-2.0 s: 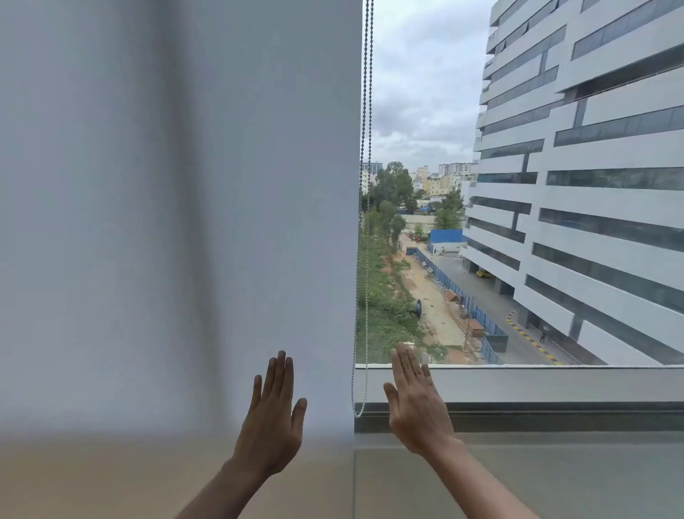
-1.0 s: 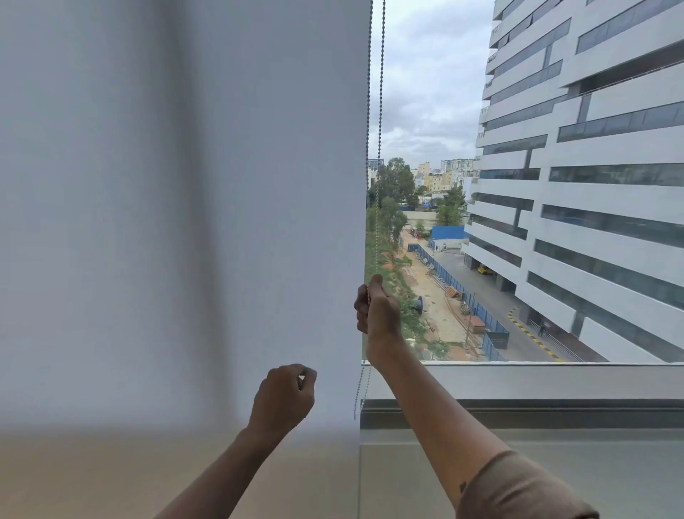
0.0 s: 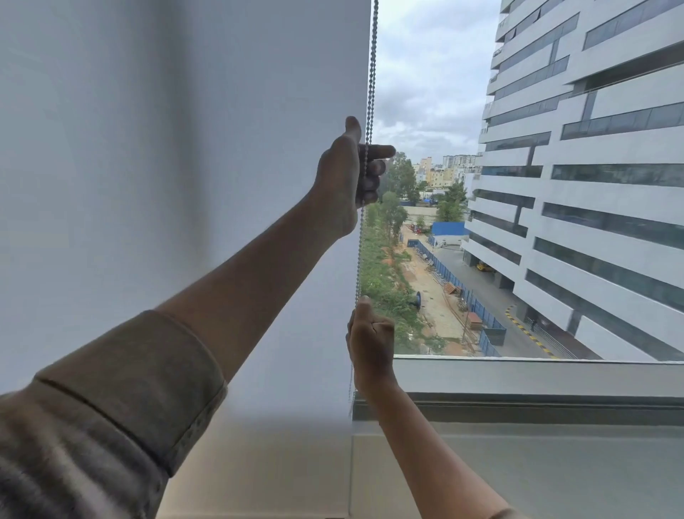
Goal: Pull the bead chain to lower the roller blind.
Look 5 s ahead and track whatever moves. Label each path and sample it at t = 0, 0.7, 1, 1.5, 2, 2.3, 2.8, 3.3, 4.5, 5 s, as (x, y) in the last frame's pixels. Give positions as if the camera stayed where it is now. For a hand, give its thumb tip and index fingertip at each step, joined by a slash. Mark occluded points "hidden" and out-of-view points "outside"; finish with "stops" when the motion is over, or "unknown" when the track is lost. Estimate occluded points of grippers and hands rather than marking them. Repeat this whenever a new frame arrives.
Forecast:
white roller blind: (182, 246) (178, 245) (181, 240) (175, 236) (175, 227) (171, 221) (164, 209) (161, 195) (154, 170) (162, 164)
bead chain: (362, 214) (367, 214) (370, 215) (375, 241) (380, 199) (375, 207) (365, 223) (372, 201) (378, 197) (384, 199)
left hand: (349, 127)/(386, 162) (354, 221)/(358, 274) (361, 264)/(364, 318) (372, 312)/(359, 365) (327, 282)/(343, 291) (323, 195)/(349, 207) (348, 73)/(384, 130) (359, 158)/(360, 214) (374, 316)/(362, 369) (370, 350)/(361, 405)
right hand: (361, 300)/(365, 337) (381, 290)/(363, 299) (386, 204)/(358, 213) (387, 147)/(385, 175) (384, 208)/(386, 240) (378, 250)/(376, 283) (368, 310)/(379, 346) (374, 318)/(363, 333) (393, 139)/(368, 144) (390, 153)/(400, 173)

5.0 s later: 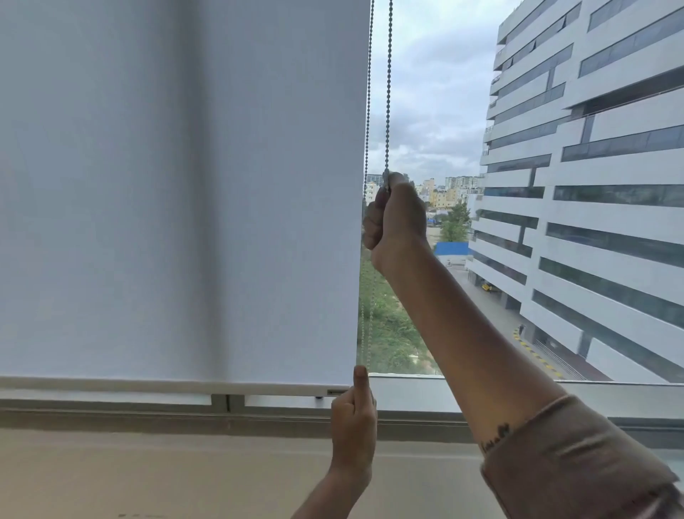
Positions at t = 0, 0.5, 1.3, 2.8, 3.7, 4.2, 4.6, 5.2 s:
white roller blind: (182, 195) (186, 185) (192, 166) (183, 124) (183, 108) (183, 95) (184, 86) (180, 64)
bead chain: (379, 225) (382, 213) (369, 228) (369, 222) (389, 208) (379, 217) (376, 221) (372, 216)
left hand: (366, 365)/(358, 419) (339, 325)/(357, 336) (346, 130)/(391, 167) (353, 321)/(364, 357) (352, 342)/(370, 352) (343, 188)/(371, 208) (359, 110)/(400, 150) (352, 183)/(370, 225)
right hand: (384, 185)/(392, 204) (381, 230)/(388, 244) (365, 339)/(373, 359) (371, 175)/(353, 179) (384, 224)/(390, 237) (372, 280)/(376, 301) (368, 317)/(374, 341) (354, 359)/(362, 388)

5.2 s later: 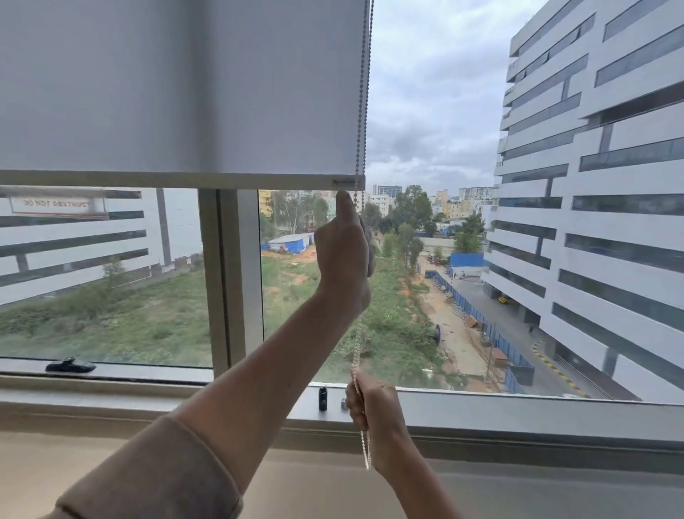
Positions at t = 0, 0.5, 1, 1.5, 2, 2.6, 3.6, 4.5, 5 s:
white roller blind: (184, 94) (178, 83) (174, 71) (180, 58) (172, 47) (173, 34) (190, 9) hidden hidden
bead chain: (364, 230) (360, 235) (356, 236) (362, 249) (374, 215) (379, 233) (365, 230) stops
left hand: (346, 199)/(361, 238) (345, 258)/(360, 301) (343, 306)/(353, 350) (346, 357)/(354, 395) (365, 378)/(367, 441) (330, 314)/(356, 334) (347, 195)/(363, 248) (351, 274)/(368, 316) (352, 326)/(358, 367)
right hand: (351, 370)/(358, 399) (383, 285)/(367, 299) (370, 210)/(351, 225) (374, 182)/(355, 194) (374, 214)/(379, 235) (377, 255)/(379, 279) (356, 352)/(360, 379) (382, 264)/(372, 273) (367, 210)/(347, 216)

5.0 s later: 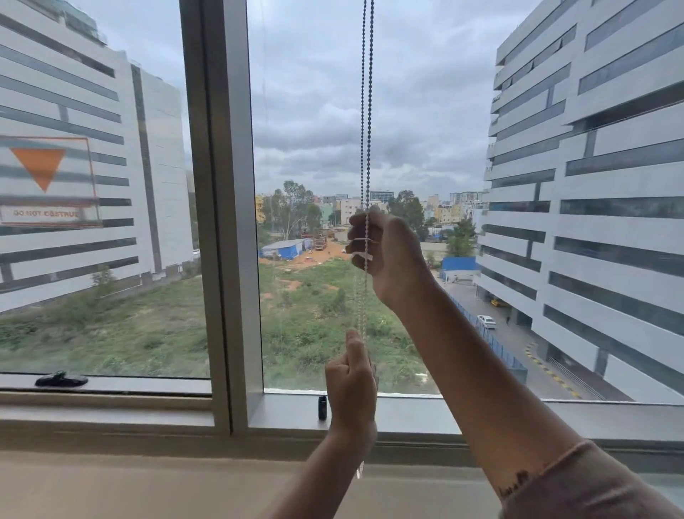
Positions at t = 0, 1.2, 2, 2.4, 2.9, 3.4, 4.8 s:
bead chain: (366, 238) (382, 233) (367, 243) (361, 237) (363, 238) (361, 240) (369, 261)
left hand: (354, 334)/(362, 375) (341, 305)/(370, 328) (347, 151)/(386, 185) (351, 176)/(365, 226) (353, 216)/(359, 264) (354, 264)/(373, 309) (369, 364)/(355, 414)
right hand: (368, 218)/(348, 225) (381, 241)/(390, 263) (364, 308)/(371, 329) (355, 327)/(366, 349) (368, 290)/(361, 301) (367, 230)/(356, 240) (380, 188)/(383, 213)

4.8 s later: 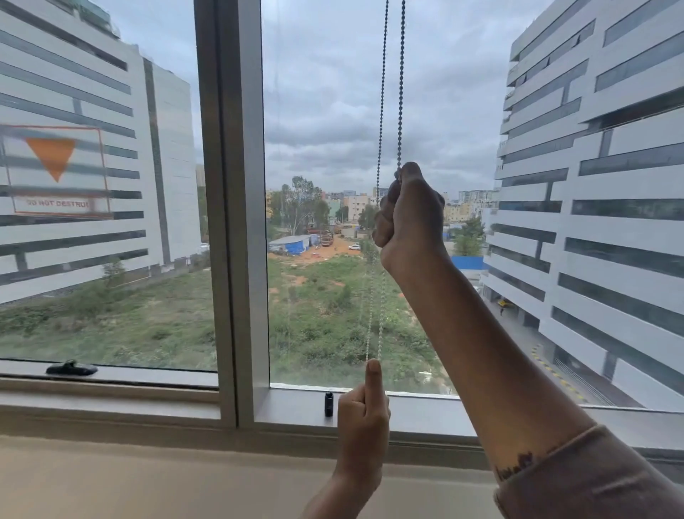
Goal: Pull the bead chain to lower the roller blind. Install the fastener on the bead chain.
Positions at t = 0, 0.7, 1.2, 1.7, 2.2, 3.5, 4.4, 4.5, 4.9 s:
bead chain: (385, 257) (395, 252) (393, 261) (392, 278) (388, 290) (415, 299) (444, 323) (442, 324) (449, 324)
black fastener body: (328, 405) (328, 405) (328, 405) (328, 405) (328, 405) (329, 401) (348, 423) (350, 423) (353, 418)
left hand: (382, 363)/(366, 414) (387, 384)/(396, 422) (403, 448)/(415, 451) (400, 466)/(401, 453) (335, 439)/(336, 431) (333, 409)/(332, 400) (353, 431)/(344, 406) (356, 431)/(346, 405) (359, 425)/(353, 405)
right hand: (397, 181)/(401, 207) (398, 225)/(393, 256) (387, 357)/(382, 367) (394, 428)/(398, 433) (386, 448)/(389, 445) (365, 435)/(359, 426) (359, 423)/(356, 415) (361, 421)/(358, 414) (364, 421)/(362, 413)

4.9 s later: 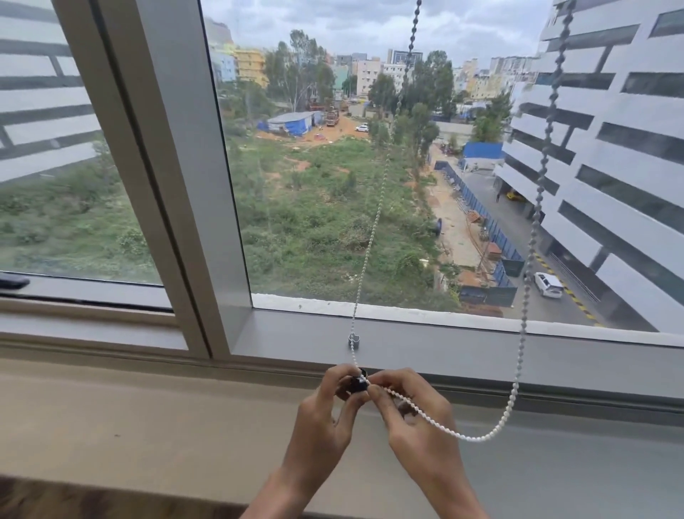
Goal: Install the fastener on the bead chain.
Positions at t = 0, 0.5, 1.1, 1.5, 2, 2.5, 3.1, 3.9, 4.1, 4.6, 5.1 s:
bead chain: (530, 257) (495, 257) (482, 246) (484, 235) (467, 227) (485, 226) (486, 229) (478, 233) (477, 235) (491, 237) (487, 245)
black fastener body: (357, 383) (359, 380) (342, 371) (324, 368) (314, 359) (318, 354) (326, 356) (333, 364) (336, 368) (341, 378) (350, 390)
small gray fastener insert: (354, 341) (354, 341) (354, 341) (354, 341) (352, 342) (341, 330) (340, 334) (339, 345) (341, 351) (345, 363) (354, 376)
left hand: (365, 392)/(358, 369) (365, 391)/(364, 371) (354, 380)/(349, 360) (338, 376)/(332, 355) (325, 368)/(319, 349) (329, 362)/(323, 341) (337, 365)/(332, 340) (342, 375)/(323, 341) (347, 377)/(324, 336) (355, 389)/(329, 341) (362, 398)/(339, 349)
right hand: (372, 388)/(372, 382) (369, 393)/(376, 384) (374, 390)/(378, 372) (360, 355)/(360, 340) (351, 343)/(344, 338) (341, 336)/(340, 320) (344, 337)/(340, 322) (351, 346)/(342, 333) (355, 347)/(343, 337) (352, 359)/(342, 351) (359, 368)/(353, 360)

